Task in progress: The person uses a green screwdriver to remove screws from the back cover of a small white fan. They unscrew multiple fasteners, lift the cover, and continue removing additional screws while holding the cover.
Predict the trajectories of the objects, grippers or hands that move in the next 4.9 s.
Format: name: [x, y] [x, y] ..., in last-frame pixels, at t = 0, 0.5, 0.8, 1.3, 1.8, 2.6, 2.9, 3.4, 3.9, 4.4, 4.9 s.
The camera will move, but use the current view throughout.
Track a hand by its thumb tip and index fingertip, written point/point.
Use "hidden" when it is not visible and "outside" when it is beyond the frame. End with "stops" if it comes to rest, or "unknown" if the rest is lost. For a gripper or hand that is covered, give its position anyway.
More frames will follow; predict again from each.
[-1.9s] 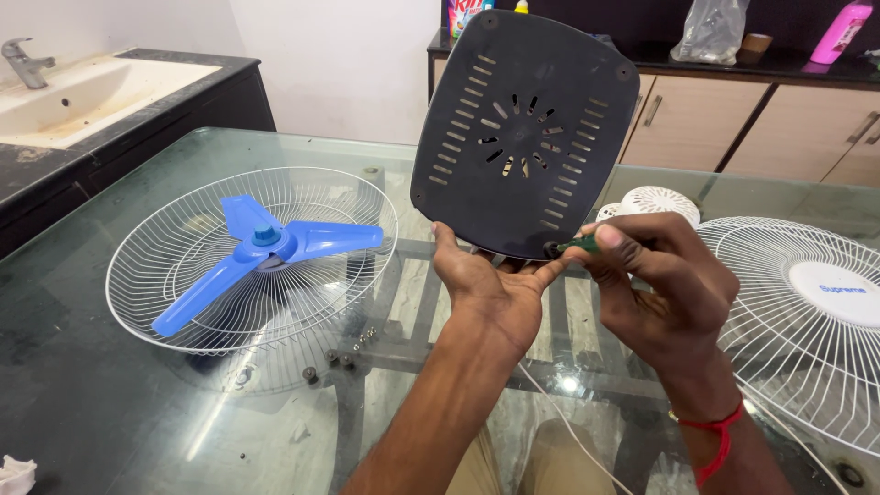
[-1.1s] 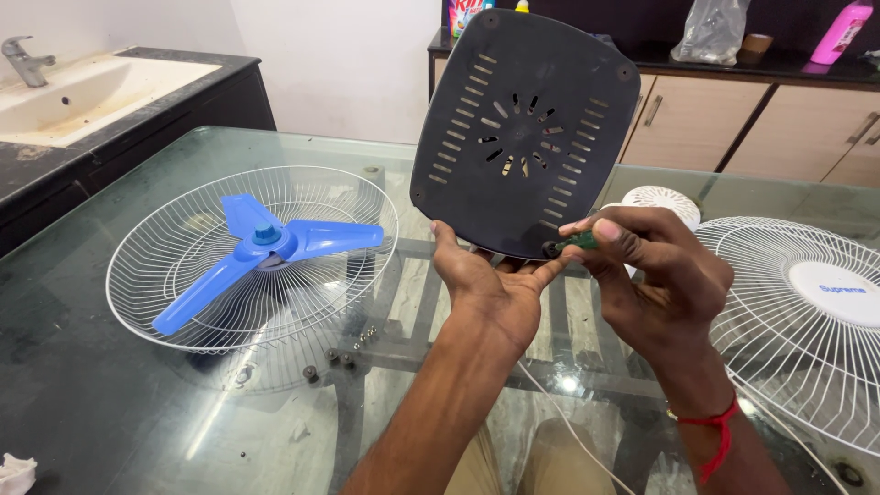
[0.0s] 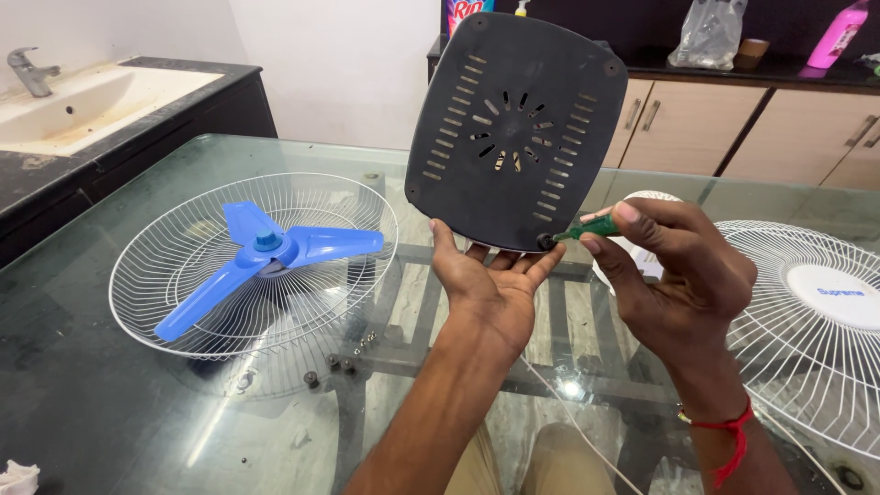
right hand: [586, 241]/[620, 215] [588, 237]/[625, 205] [580, 248]/[630, 215] [583, 245]/[620, 218] [592, 238]/[633, 215] [593, 234]/[625, 209] [582, 235]/[603, 219] [585, 237]/[609, 222] [581, 240]/[605, 224] [571, 244]/[602, 229] [599, 231]/[632, 211]

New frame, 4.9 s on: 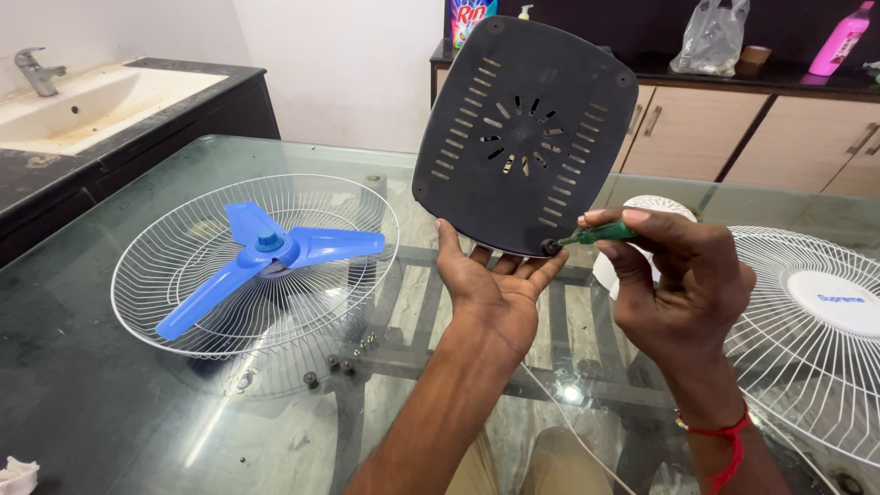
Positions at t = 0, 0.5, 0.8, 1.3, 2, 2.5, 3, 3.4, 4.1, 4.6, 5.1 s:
green screwdriver: [597, 234] [591, 230] [592, 232] [589, 232] [591, 233] [591, 232] [595, 229] [603, 224] [579, 239] [590, 235] [588, 239]
right hand: [601, 236]/[635, 216] [581, 243]/[615, 209] [582, 245]/[617, 217] [580, 245]/[611, 213] [581, 247]/[614, 214] [574, 251]/[625, 221] [577, 248]/[621, 215] [593, 237]/[644, 210] [571, 250]/[602, 227] [578, 247]/[613, 217] [580, 248]/[612, 230]

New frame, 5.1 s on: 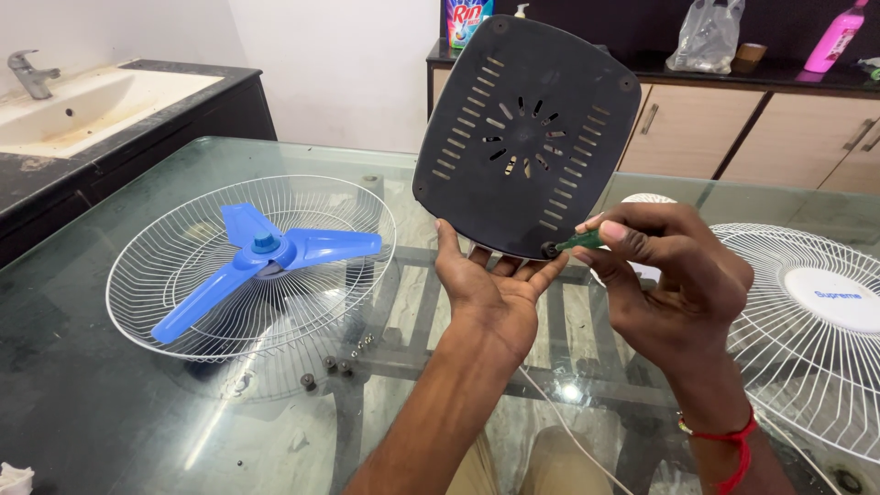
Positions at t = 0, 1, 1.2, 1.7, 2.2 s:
green screwdriver: [584, 239] [589, 230] [592, 229] stops
right hand: [576, 248]/[608, 230] [583, 242]/[614, 214] [588, 243]/[626, 213] [596, 240]/[638, 226] [597, 236]/[637, 216]

